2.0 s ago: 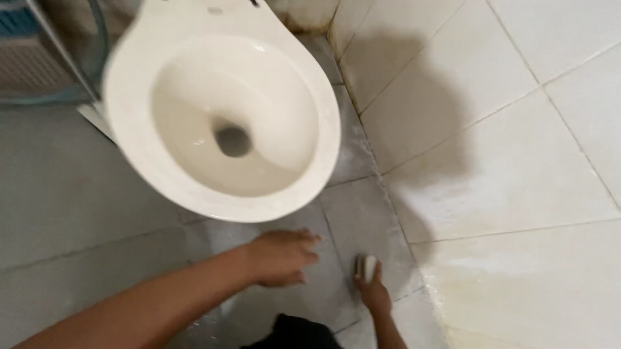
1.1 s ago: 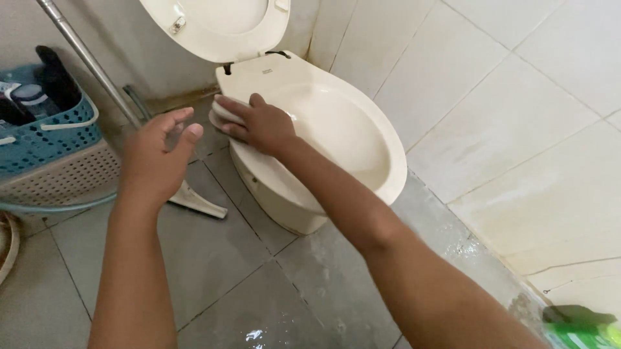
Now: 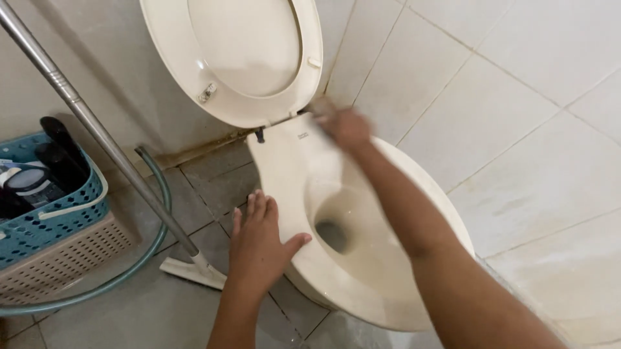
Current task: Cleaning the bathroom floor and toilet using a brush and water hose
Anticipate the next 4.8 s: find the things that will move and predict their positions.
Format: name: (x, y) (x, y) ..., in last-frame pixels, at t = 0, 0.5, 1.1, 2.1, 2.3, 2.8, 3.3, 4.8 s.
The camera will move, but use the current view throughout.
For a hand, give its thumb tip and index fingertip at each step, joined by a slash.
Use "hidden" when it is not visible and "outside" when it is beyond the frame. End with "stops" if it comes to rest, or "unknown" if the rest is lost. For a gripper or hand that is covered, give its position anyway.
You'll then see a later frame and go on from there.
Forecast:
white scrub brush with gray bristles: (322, 116) (241, 141) (449, 281) (369, 254) (353, 186) (370, 234) (322, 200) (421, 325)
left hand: (310, 233)/(270, 202) (298, 236)/(261, 201) (304, 262)/(269, 215) (324, 286)/(287, 217) (326, 285)/(288, 216) (348, 308)/(340, 263) (358, 306)/(315, 220) (336, 287)/(311, 236)
right hand: (319, 122)/(332, 117) (232, 153)/(232, 122) (448, 303)/(437, 262) (373, 271)/(361, 240) (366, 184)/(356, 172) (365, 252)/(367, 220) (319, 216)/(327, 198) (434, 347)/(431, 307)

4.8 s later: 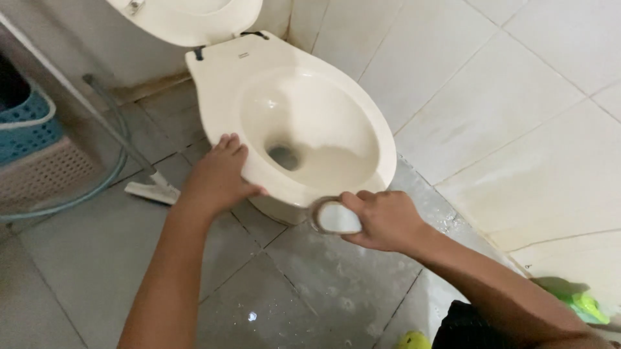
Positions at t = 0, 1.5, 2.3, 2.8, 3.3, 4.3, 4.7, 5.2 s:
white scrub brush with gray bristles: (335, 217) (235, 175) (259, 181) (251, 168) (248, 172) (359, 229) (366, 203) (390, 158)
left hand: (263, 190)/(243, 149) (220, 171)/(225, 167) (255, 180)/(244, 171) (252, 164)/(237, 156) (250, 164)/(238, 170) (355, 282)/(355, 251) (336, 203)/(333, 190) (348, 211)/(335, 186)
right hand: (343, 233)/(344, 203) (239, 211)/(240, 195) (273, 237)/(274, 209) (269, 211)/(273, 192) (241, 220)/(239, 203) (351, 246)/(388, 221) (345, 208)/(383, 189) (375, 169)/(390, 131)

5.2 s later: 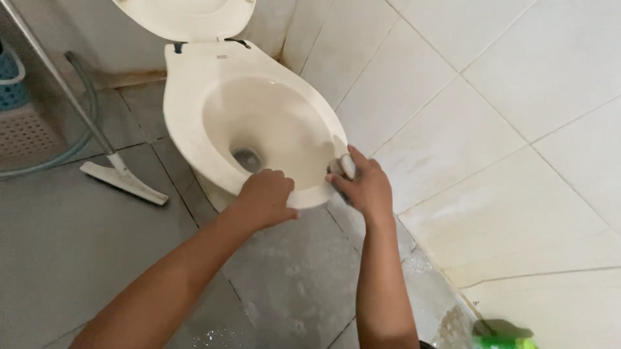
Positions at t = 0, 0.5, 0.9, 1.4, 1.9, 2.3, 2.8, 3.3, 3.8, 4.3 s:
white scrub brush with gray bristles: (343, 172) (312, 159) (323, 157) (328, 148) (314, 176) (285, 201) (331, 186) (162, 98) (202, 55) (210, 67)
cream toilet seat ring: (189, 15) (189, 15) (189, 15) (189, 15) (189, 15) (189, 15) (189, 15) (189, 15) (189, 15) outside
left hand: (296, 217)/(288, 191) (323, 190)/(285, 195) (321, 206)/(286, 194) (266, 220)/(260, 212) (250, 209)/(251, 193) (246, 207)/(255, 189) (233, 208)/(245, 193) (152, 47)/(162, 52) (139, 6)/outside outside
right hand: (327, 180)/(347, 147) (309, 178)/(304, 146) (320, 173)/(318, 145) (309, 156)/(335, 137) (293, 172)/(331, 163) (265, 201)/(306, 191) (316, 188)/(346, 173) (145, 109)/(160, 79) (187, 64)/(206, 44) (195, 76)/(214, 58)

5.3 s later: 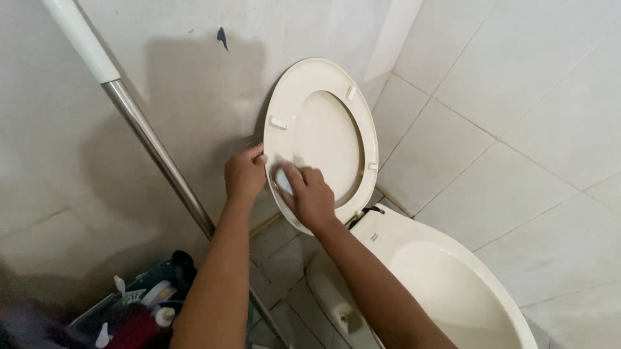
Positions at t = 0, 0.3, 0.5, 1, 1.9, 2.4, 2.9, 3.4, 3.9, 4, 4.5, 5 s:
white scrub brush with gray bristles: (283, 180) (287, 188) (276, 136) (284, 166) (294, 196) (296, 196) (328, 223) (336, 215) (301, 90) (322, 66) (353, 89) (342, 74)
cream toilet seat ring: (323, 143) (326, 139) (330, 144) (329, 140) (333, 134) (335, 136) (343, 136) (342, 135) (345, 137) (343, 140) (343, 136) (355, 131)
left hand: (263, 157)/(263, 146) (265, 151)/(263, 144) (265, 159)/(262, 147) (272, 171)/(266, 144) (269, 176)/(265, 145) (268, 178)/(263, 140) (271, 172)/(265, 146) (270, 169)/(262, 154) (271, 166)/(264, 157) (274, 166)/(269, 162) stops
right hand: (281, 193)/(284, 162) (284, 202)/(288, 172) (269, 151)/(279, 121) (279, 178)/(287, 149) (288, 209)/(294, 182) (291, 210)/(297, 182) (325, 232)/(323, 214) (332, 228)/(333, 204) (292, 104)/(306, 72) (311, 72)/(333, 48) (344, 95)/(362, 79) (335, 82)/(349, 60)

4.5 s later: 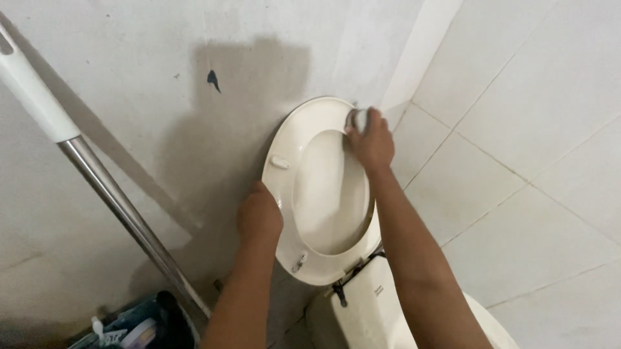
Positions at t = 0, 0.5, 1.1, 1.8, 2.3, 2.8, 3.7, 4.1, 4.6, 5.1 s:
white scrub brush with gray bristles: (358, 122) (347, 107) (313, 110) (300, 128) (382, 162) (382, 155) (385, 195) (384, 205) (384, 189) (371, 215)
right hand: (348, 129)/(369, 113) (338, 115)/(355, 93) (304, 120)/(321, 91) (292, 142)/(307, 112) (377, 162)/(395, 158) (375, 155)/(394, 148) (378, 194)/(398, 190) (379, 202)/(395, 201) (377, 188)/(397, 186) (362, 214)/(386, 210)

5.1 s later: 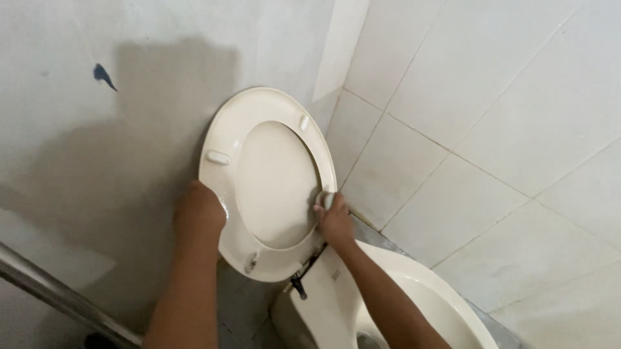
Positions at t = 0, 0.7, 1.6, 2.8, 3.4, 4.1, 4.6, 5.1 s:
white scrub brush with gray bristles: (325, 203) (238, 118) (600, 171) (525, 328) outside outside (387, 226) (364, 219)
cream toilet seat ring: (272, 184) (270, 183) (368, 202) (392, 299) stops
cream toilet lid: (277, 184) (277, 184) (277, 184) (277, 184) (358, 171) (248, 182) (244, 179) (255, 176)
left hand: (206, 205)/(201, 199) (200, 204)/(200, 198) (312, 297)/(311, 279) (421, 229)/(458, 187) (359, 139)/(377, 109) (207, 96)/(208, 100) (203, 110)/(206, 108) (209, 113)/(216, 102)
right hand: (316, 204)/(338, 196) (231, 126)/(252, 99) (613, 159)/outside (520, 340)/(521, 304) outside outside/(491, 347) (381, 240)/(386, 225) (355, 222)/(372, 213)

